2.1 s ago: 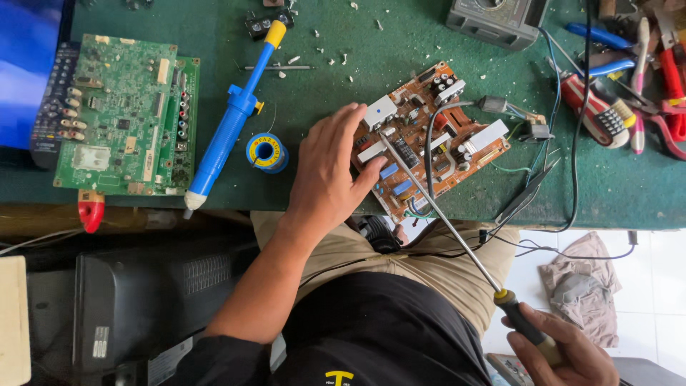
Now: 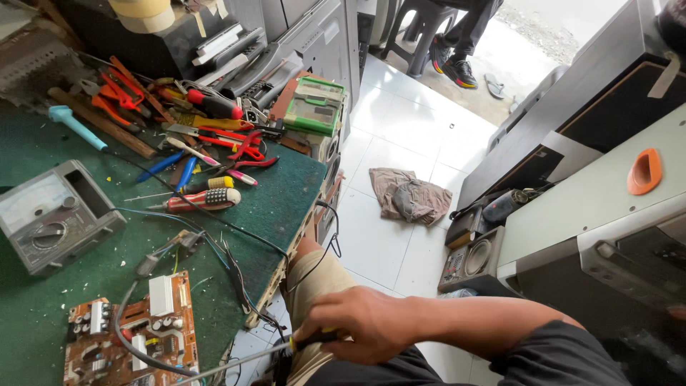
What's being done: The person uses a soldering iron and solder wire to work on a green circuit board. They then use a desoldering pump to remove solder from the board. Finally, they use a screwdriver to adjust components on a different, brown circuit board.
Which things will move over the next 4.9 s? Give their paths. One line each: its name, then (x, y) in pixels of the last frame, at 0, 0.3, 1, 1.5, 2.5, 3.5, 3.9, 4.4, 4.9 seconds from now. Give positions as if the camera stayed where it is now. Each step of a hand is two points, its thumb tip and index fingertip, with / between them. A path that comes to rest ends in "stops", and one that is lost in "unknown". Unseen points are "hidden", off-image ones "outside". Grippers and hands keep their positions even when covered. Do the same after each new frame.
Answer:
long screwdriver with black and yellow handle: (263, 353) (247, 349) (221, 359) (233, 349) (253, 327) (298, 314) (306, 303) (304, 301) (306, 307)
brown circuit board: hidden (145, 358) (128, 367) (145, 353) (151, 350) (131, 371) stops
right hand: (323, 352)/(301, 346) (308, 345)/(310, 319) (283, 325)/(288, 319) (262, 338)/(264, 321) (219, 348)/(231, 335) (317, 299)/(310, 307) (328, 310)/(327, 312) (327, 314)/(325, 315) (329, 320)/(329, 319)

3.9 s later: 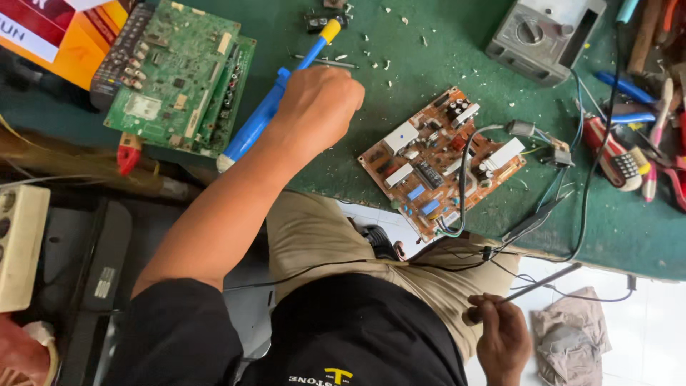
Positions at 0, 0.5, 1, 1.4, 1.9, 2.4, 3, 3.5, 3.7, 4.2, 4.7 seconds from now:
long screwdriver with black and yellow handle: (514, 295) (517, 293) (501, 291) (492, 281) (494, 283) (506, 290) outside (681, 171) stops
small black electronic component: hidden hidden hidden hidden hidden (414, 139) (417, 121) (386, 152) (383, 146) (375, 148) (420, 256)
black multimeter probes with leads: (532, 222) (532, 222) (532, 222) (532, 222) (532, 222) (532, 222) (532, 222) (528, 228) (539, 227) (586, 203) (585, 183)
left hand: (320, 116)/(331, 124) (396, 153)/(402, 151) (390, 153)/(385, 163) (384, 159)/(391, 158) (379, 152)/(387, 155) (404, 134)/(402, 144) (406, 133)/(407, 125) (379, 164)/(379, 151) (375, 157)/(376, 144) (367, 161)/(365, 146) (410, 262)/(413, 252)
right hand: (492, 309)/(487, 307) (489, 310)/(484, 307) (477, 310)/(476, 309) (470, 304)/(467, 300) (471, 307)/(469, 301) (481, 313)/(480, 313) outside (522, 222)/(556, 212) (548, 233)/(561, 213) (601, 207)/(598, 196) (599, 187)/(594, 168)

